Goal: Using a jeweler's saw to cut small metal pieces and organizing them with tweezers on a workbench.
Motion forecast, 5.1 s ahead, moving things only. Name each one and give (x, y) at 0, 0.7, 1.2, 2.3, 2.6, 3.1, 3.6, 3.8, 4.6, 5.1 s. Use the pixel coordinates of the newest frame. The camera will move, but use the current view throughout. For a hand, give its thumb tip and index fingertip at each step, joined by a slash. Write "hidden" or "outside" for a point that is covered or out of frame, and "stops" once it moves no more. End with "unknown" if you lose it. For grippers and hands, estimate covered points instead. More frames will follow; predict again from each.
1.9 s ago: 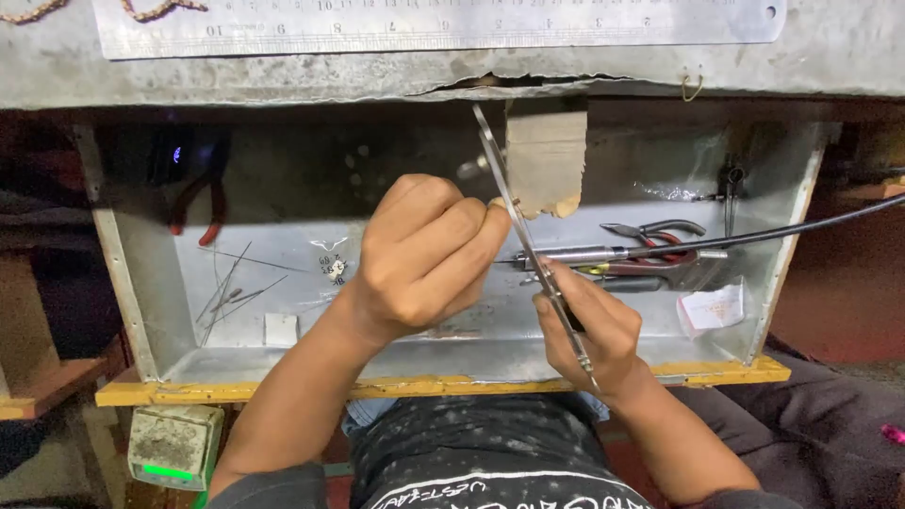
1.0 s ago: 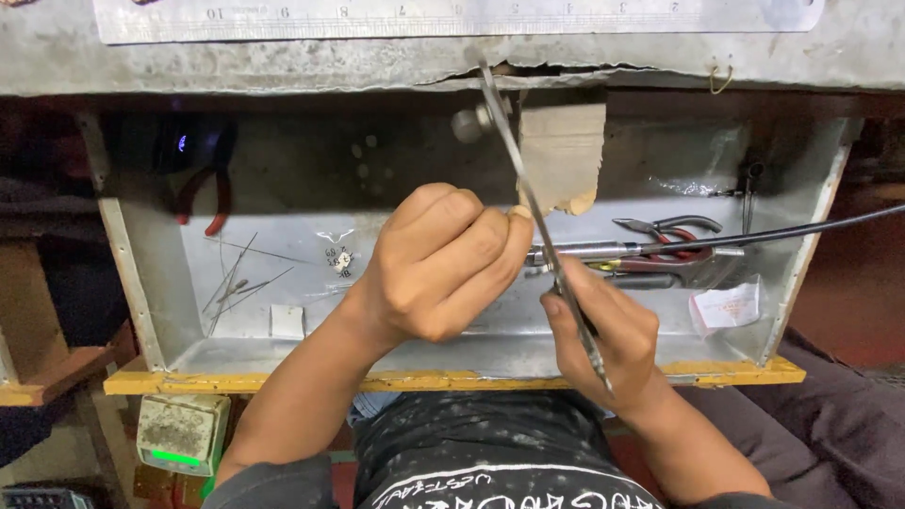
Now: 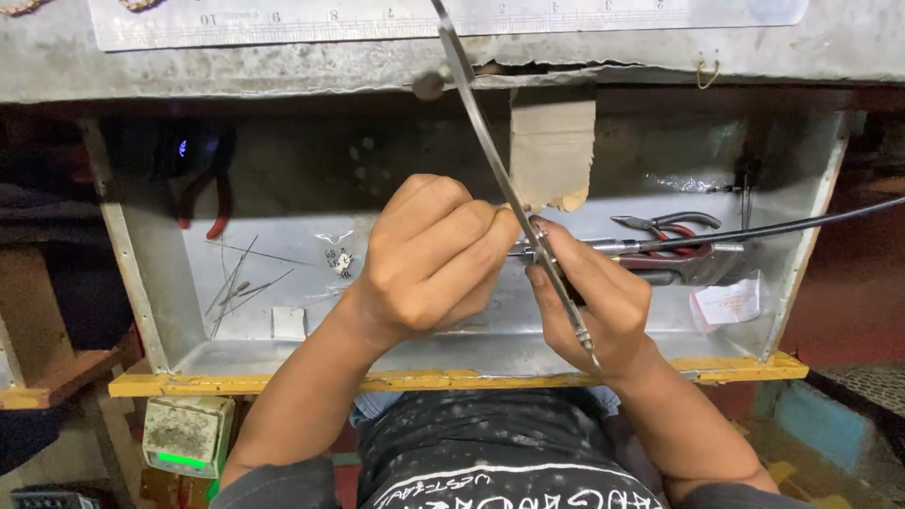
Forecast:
jeweler's saw: (515, 198) (524, 222) (517, 199) (516, 204) (510, 190) (516, 213) (549, 252) (543, 255) (513, 208) (556, 270)
left hand: (501, 224)/(507, 222) (509, 216)/(500, 232) (513, 211)/(505, 223) (509, 218)/(505, 228) (511, 222)/(506, 233) (533, 214)/(506, 238) (519, 219)/(510, 225) (511, 211)/(499, 232) (528, 208)/(511, 229) (524, 215)/(507, 233)
right hand: (541, 265)/(541, 230) (553, 285)/(557, 248) (545, 267)/(545, 231) (546, 278)/(551, 239) (541, 267)/(542, 226) (551, 279)/(549, 241) (560, 311)/(565, 277) (560, 312)/(562, 277) (549, 277)/(544, 239) (568, 320)/(572, 288)

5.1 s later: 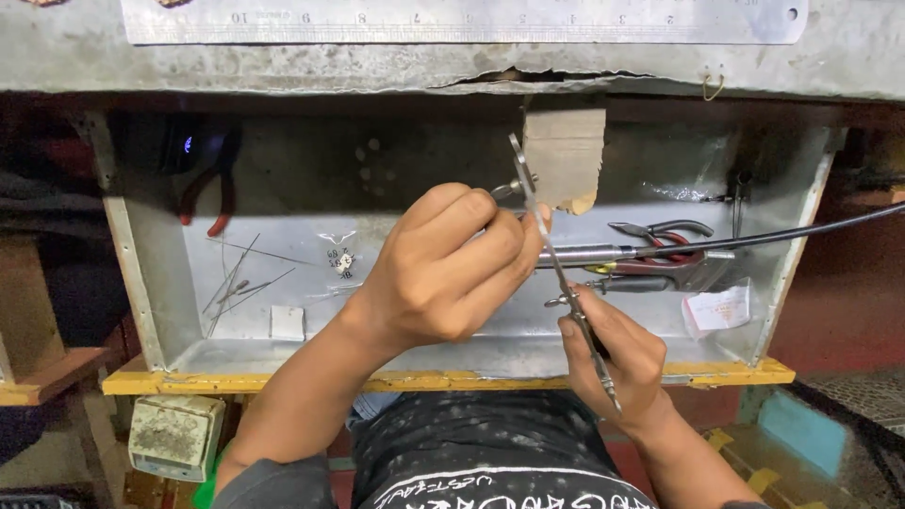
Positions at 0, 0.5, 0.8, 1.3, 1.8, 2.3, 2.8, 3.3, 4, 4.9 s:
jeweler's saw: (559, 271) (547, 252) (525, 192) (545, 249) (567, 260) (560, 268) (666, 298) (644, 229) (645, 197) (645, 197)
metal spring dividers: (738, 195) (738, 195) (738, 195) (738, 195) (738, 195) (738, 195) (738, 195) (738, 195) (761, 185) (686, 251)
small metal piece: hidden hidden hidden hidden hidden hidden hidden (447, 195) (497, 198) (509, 191)
left hand: (540, 213)/(521, 230) (523, 213)/(514, 226) (532, 216)/(516, 227) (539, 204)/(521, 227) (527, 226)/(527, 233) (527, 218)/(539, 226) (432, 221)/(481, 217) (426, 196)/(431, 193) (469, 191)/(484, 201) (486, 195)/(494, 200)
right hand: (570, 320)/(574, 289) (562, 305)/(565, 269) (551, 269)/(550, 230) (563, 302)/(560, 269) (564, 317)/(566, 280) (566, 327)/(572, 290) (608, 331)/(604, 301) (684, 216)/(694, 203) (720, 204)/(763, 213) (659, 215)/(704, 212)

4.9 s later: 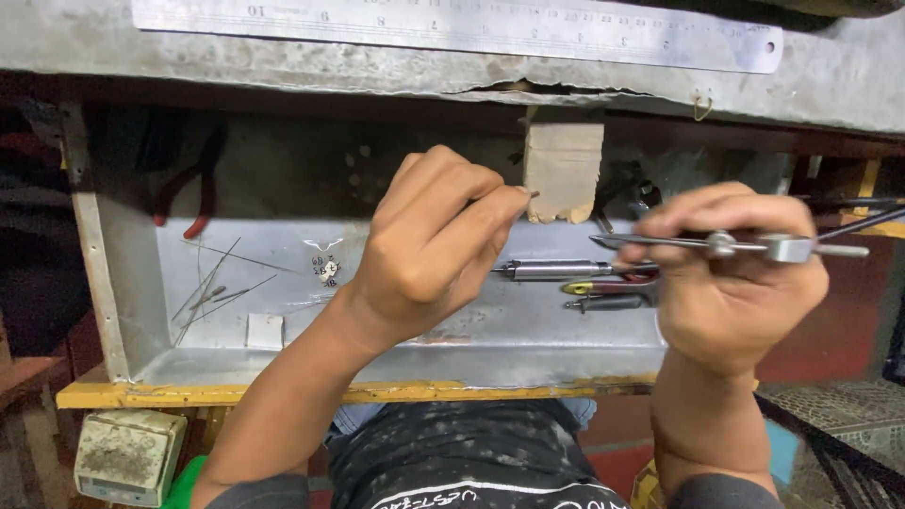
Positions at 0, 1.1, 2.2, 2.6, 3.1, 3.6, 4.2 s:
jeweler's saw: (619, 205) (619, 205) (619, 205) (670, 282) (555, 206) (522, 217) (527, 214)
metal spring dividers: (728, 246) (636, 217) (692, 196) stops
small metal piece: (532, 194) (534, 189) (551, 217) (555, 212) (558, 210) stops
left hand: (510, 197)/(515, 203) (501, 185)/(521, 198) (530, 219)/(533, 226) (526, 211)/(536, 224) (533, 214)/(547, 224) (547, 207)/(538, 233) (540, 209)/(529, 241)
right hand: (662, 224)/(705, 221) (586, 190)/(592, 203) (679, 221)/(694, 223) (703, 300)/(702, 280) (560, 289)/(560, 240) (561, 283)/(563, 241) (545, 282)/(558, 241)

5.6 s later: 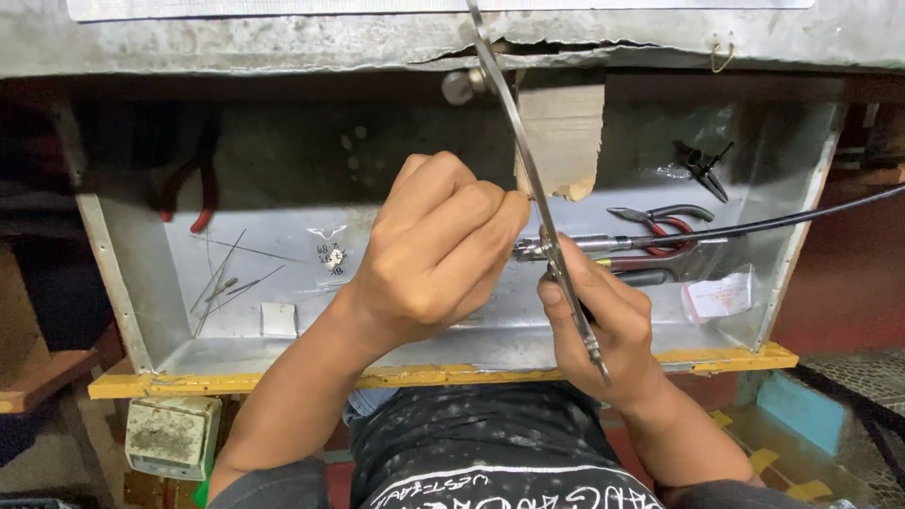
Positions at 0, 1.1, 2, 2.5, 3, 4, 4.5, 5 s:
jeweler's saw: (540, 201) (540, 231) (539, 229) (531, 204) (523, 193) (572, 190) (579, 188) (578, 196)
left hand: (510, 198)/(512, 208) (522, 206)/(518, 214) (514, 202)/(519, 215) (524, 208)/(522, 206) (529, 212)/(530, 208) (506, 208)/(501, 249) (500, 204)/(495, 224) (484, 213)/(495, 220)
right hand: (551, 286)/(550, 233) (560, 299)/(565, 252) (553, 291)/(556, 247) (553, 287)/(560, 239) (554, 284)/(559, 231) (551, 286)/(553, 232) stops

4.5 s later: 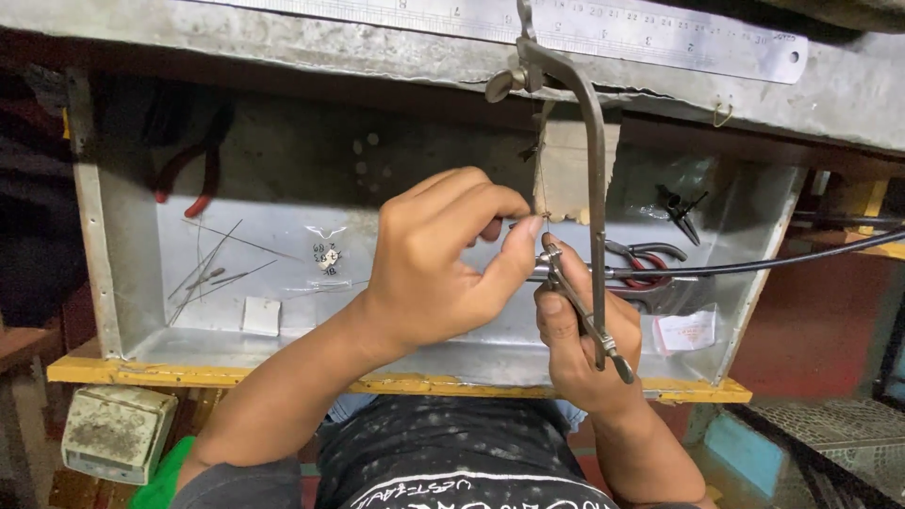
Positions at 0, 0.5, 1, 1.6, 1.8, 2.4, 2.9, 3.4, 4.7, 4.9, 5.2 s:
jeweler's saw: (587, 212) (586, 218) (589, 237) (586, 212) (588, 232) (573, 251) (587, 210) (578, 216) (555, 246) (559, 261) (529, 222)
left hand: (532, 215)/(523, 233) (521, 221)/(525, 229) (513, 212)/(525, 225) (525, 209)/(528, 228) (526, 212)/(526, 230) (526, 211)/(526, 229) (525, 213)/(527, 233) (524, 214)/(528, 228) (532, 214)/(532, 230) (538, 214)/(528, 243) (540, 218)/(517, 256)
right hand: (552, 300)/(558, 245) (552, 299)/(557, 247) (558, 311)/(563, 265) (553, 289)/(558, 238) (551, 302)/(553, 259) (555, 316)/(557, 275) (554, 291)/(561, 242) (552, 296)/(556, 248) (561, 308)/(566, 266) (567, 324)/(572, 284) (555, 290)/(566, 252)

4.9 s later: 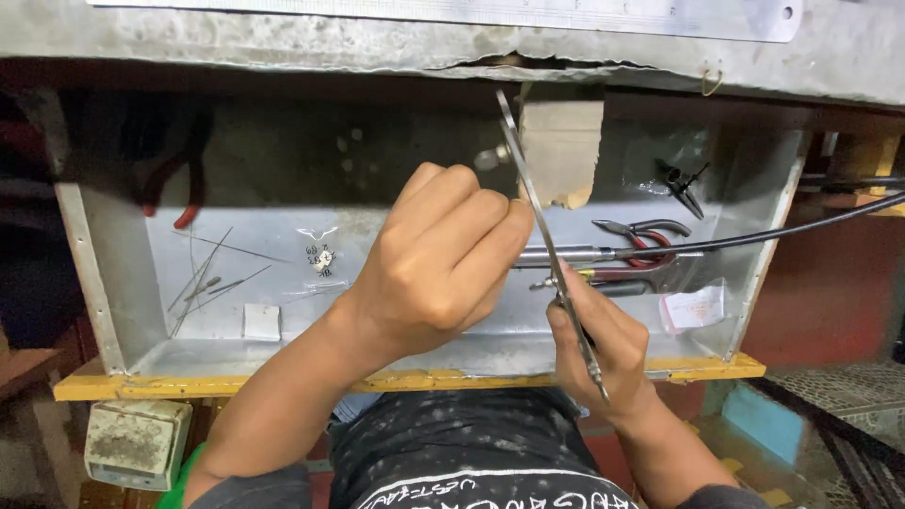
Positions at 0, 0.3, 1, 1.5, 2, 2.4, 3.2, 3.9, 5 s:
jeweler's saw: (549, 247) (515, 209) (549, 243) (523, 210) (516, 191) (543, 235) (539, 185) (525, 192) (558, 249)
right hand: (561, 312)/(564, 270) (547, 278)/(554, 238) (555, 303)/(559, 262) (553, 285)/(555, 246) (545, 269)/(549, 226) (557, 298)/(562, 254) (548, 274)/(552, 224) (547, 269)/(553, 227) (559, 318)/(564, 274)

